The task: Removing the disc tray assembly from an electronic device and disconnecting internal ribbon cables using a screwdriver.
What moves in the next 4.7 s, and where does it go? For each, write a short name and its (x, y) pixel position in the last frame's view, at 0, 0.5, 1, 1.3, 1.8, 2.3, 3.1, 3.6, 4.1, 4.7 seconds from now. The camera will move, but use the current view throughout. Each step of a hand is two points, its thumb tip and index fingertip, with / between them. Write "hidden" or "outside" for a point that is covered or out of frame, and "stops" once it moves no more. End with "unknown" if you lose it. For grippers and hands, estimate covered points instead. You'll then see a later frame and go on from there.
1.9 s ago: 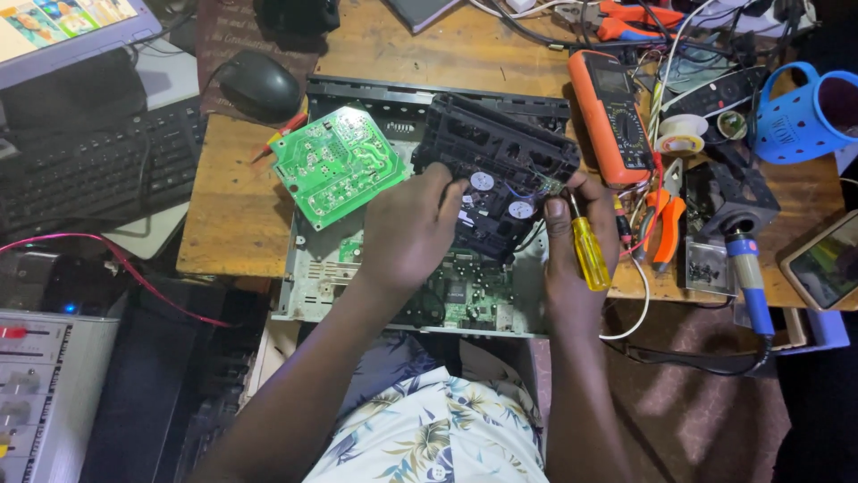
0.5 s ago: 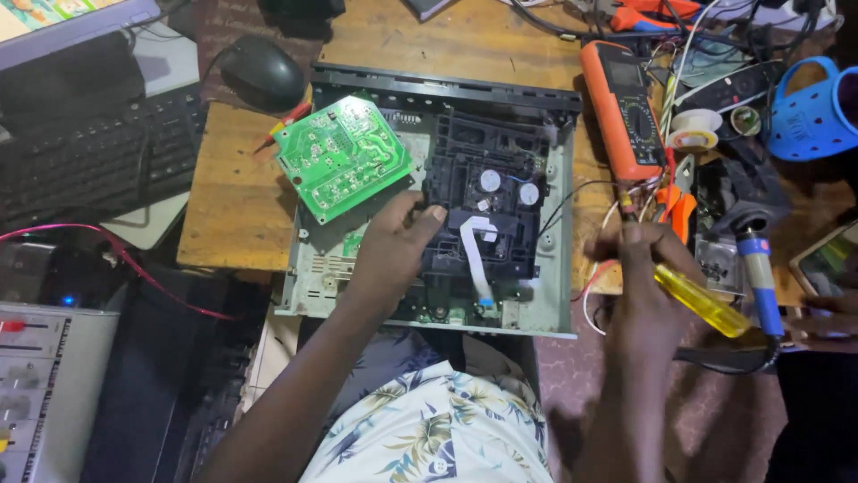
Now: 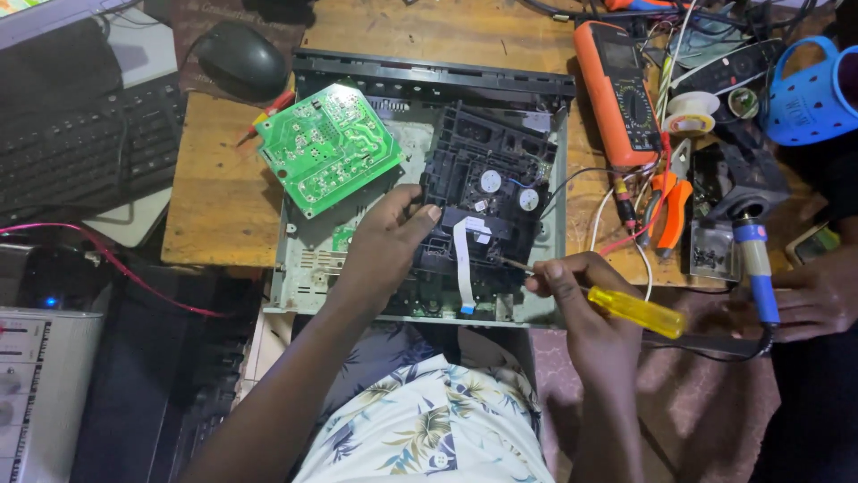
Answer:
black disc tray assembly: (485, 193) (485, 193) (484, 197) (483, 195) (487, 195) (483, 195) (476, 212) stops
yellow-handled screwdriver: (606, 299) (574, 308) (553, 285) (574, 277) (550, 300) (569, 275) (615, 272) (605, 165) (594, 170) (620, 174)
left hand: (427, 209)/(428, 196) (435, 204)/(423, 192) (434, 206)/(427, 196) (437, 204)/(428, 196) (438, 206)/(429, 196) (441, 207)/(432, 203) (401, 262)/(412, 253) (478, 246)/(473, 211) (483, 278)/(478, 227) (482, 277)/(478, 228)
right hand: (550, 263)/(537, 268) (517, 275)/(502, 279) (506, 256)/(487, 264) (528, 251)/(508, 266) (498, 255)/(486, 270) (525, 254)/(506, 273) (570, 241)/(546, 257) (557, 150)/(546, 161) (539, 153)/(528, 163) (574, 148)/(563, 156)

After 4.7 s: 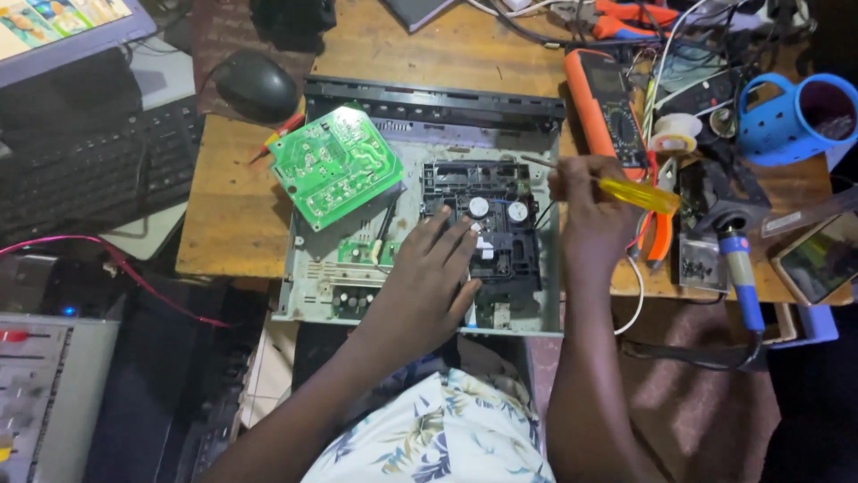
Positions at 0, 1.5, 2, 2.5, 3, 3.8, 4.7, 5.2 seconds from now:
yellow-handled screwdriver: (610, 186) (601, 188) (601, 259) (608, 263) (606, 261) (553, 261) (534, 252) (530, 252)
left hand: (482, 283)/(478, 237) (481, 271)/(478, 231) (488, 165)/(502, 168) (470, 156)/(484, 148) (211, 172)/(226, 159) (454, 264)/(442, 224) stops
right hand: (567, 163)/(557, 171) (560, 163)/(547, 169) (563, 223)/(551, 225) (568, 225)/(555, 228) (566, 226)/(553, 230) (516, 231)/(507, 216) (501, 234)/(487, 217) (500, 232)/(487, 213)

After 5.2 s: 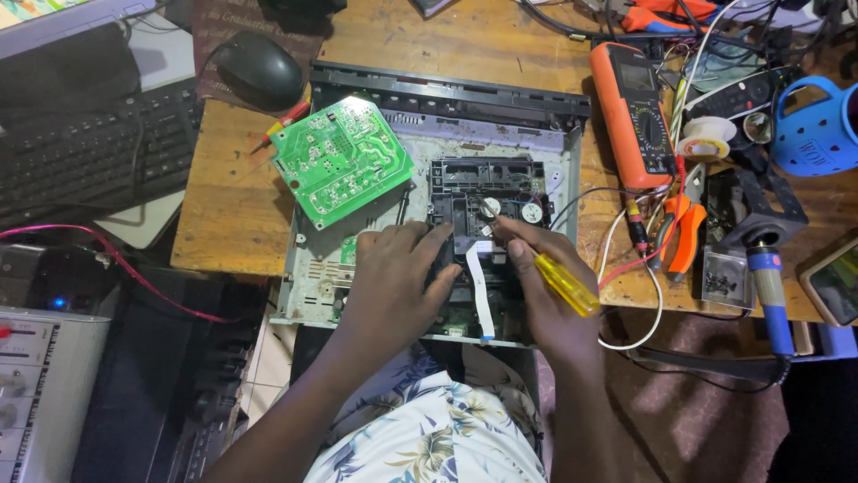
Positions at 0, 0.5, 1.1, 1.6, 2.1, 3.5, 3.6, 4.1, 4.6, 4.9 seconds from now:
black disc tray assembly: (488, 224) (490, 226) (491, 226) (492, 227) (491, 227) (500, 228) (501, 228) (494, 221) (499, 207) (570, 206)
yellow-handled screwdriver: (547, 266) (607, 256) (608, 259) (604, 258) (607, 263) (607, 301) (606, 308) (576, 285) (594, 312) (666, 299)
left hand: (458, 268)/(449, 226) (457, 267)/(450, 225) (457, 267)/(451, 226) (457, 268)/(451, 227) (456, 268)/(451, 225) (446, 267)/(449, 220) (447, 268)/(444, 212) (441, 234)/(428, 191) (502, 240)/(484, 198) (523, 262)/(550, 219)
right hand: (515, 243)/(501, 220) (576, 236)/(544, 244) (578, 234)/(547, 237) (569, 233)/(545, 236) (574, 237)/(546, 238) (565, 242)/(562, 222) (571, 242)/(564, 222) (550, 238)/(552, 213) (536, 261)/(533, 229) (585, 267)/(607, 221)

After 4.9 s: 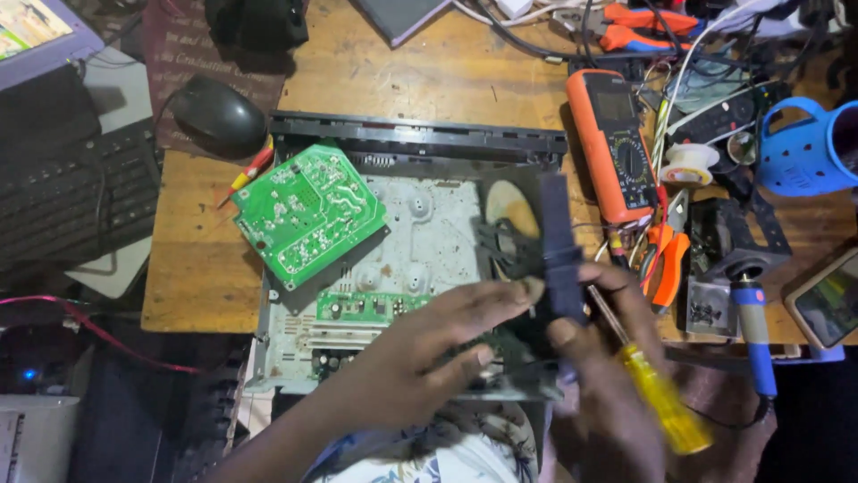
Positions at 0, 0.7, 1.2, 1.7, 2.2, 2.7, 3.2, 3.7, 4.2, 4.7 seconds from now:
black disc tray assembly: (539, 275) (511, 262) (461, 257) (469, 256) (467, 263) (469, 261) (471, 261) (470, 253) stops
yellow-handled screwdriver: (639, 366) (592, 366) (561, 365) (528, 360) (516, 347) (512, 352) (499, 372) (552, 340) (654, 360) (617, 249)
left hand: (489, 343)/(518, 289) (442, 281)/(436, 213) (420, 274)/(396, 226) (425, 290)/(407, 222) (441, 381)/(430, 386) (437, 328)/(431, 289) (436, 347)/(440, 289) (428, 335)/(430, 300) (426, 340)/(428, 268) (435, 297)/(419, 232)
right hand: (558, 330)/(581, 276) (583, 311)/(584, 300) (554, 282)/(530, 269) (503, 294)/(483, 286) (503, 280)/(484, 273) (493, 286)/(474, 283) (474, 300)/(449, 300) (543, 265)/(521, 253) (589, 278)/(574, 267) (618, 301)/(612, 284)

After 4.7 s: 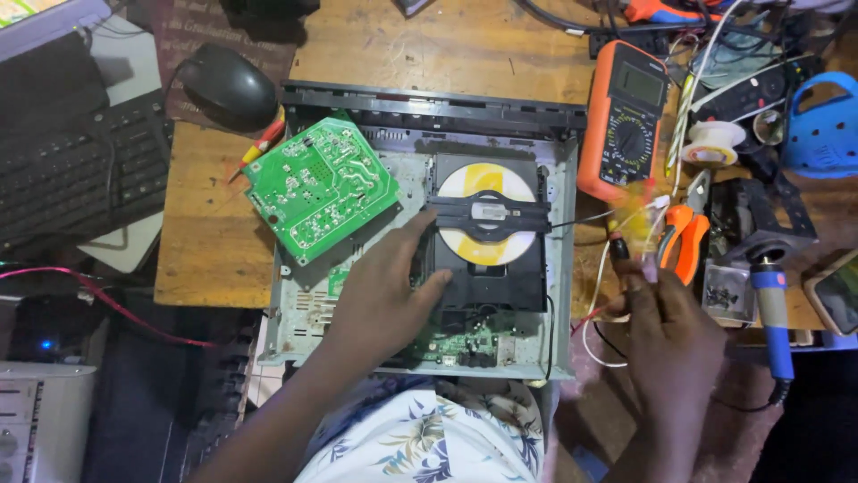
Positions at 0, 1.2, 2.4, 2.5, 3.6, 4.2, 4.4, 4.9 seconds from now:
black disc tray assembly: (488, 231) (368, 215) (323, 196) (375, 210) (451, 253) (441, 266) stops
yellow-handled screwdriver: (635, 228) (595, 221) stops
left hand: (448, 275)/(433, 209) (378, 289)/(432, 265) (384, 247)/(393, 217) (405, 255)/(413, 232) (406, 265)/(401, 225) (409, 262)/(395, 225) (399, 254)/(388, 220) (389, 251)/(386, 222)
right hand: (634, 282)/(628, 265) (508, 305)/(500, 258) (737, 296)/(775, 249) (676, 298)/(693, 274) (571, 268)/(569, 236) (604, 257)/(609, 244) (620, 257)/(625, 238) (548, 259)/(565, 229)

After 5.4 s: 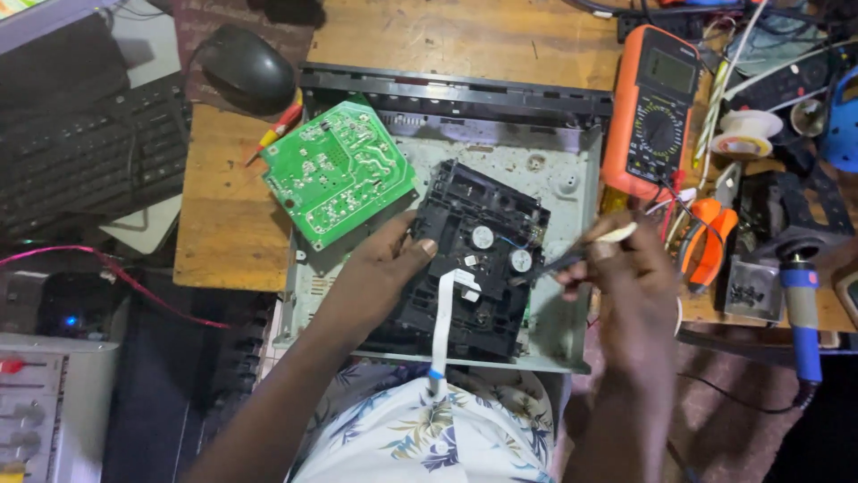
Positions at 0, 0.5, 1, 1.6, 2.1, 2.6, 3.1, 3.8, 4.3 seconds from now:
black multimeter probe with white tape: (576, 252) (538, 233) (530, 238) (531, 237) (534, 239) (549, 263) (561, 238) (525, 210) (554, 224)
left hand: (429, 245)/(420, 217) (426, 239)/(416, 217) (429, 242)/(417, 218) (431, 238)/(419, 214) (428, 240)/(413, 214) (455, 261)/(450, 253) (377, 220)/(363, 263) (421, 250)/(411, 228) (417, 240)/(414, 225)
right hand: (599, 245)/(591, 240) (527, 231)/(518, 223) (511, 237)/(502, 221) (515, 235)/(504, 222) (513, 239)/(500, 228) (529, 256)/(511, 251) (541, 232)/(536, 218) (518, 208)/(502, 200) (541, 210)/(519, 215)

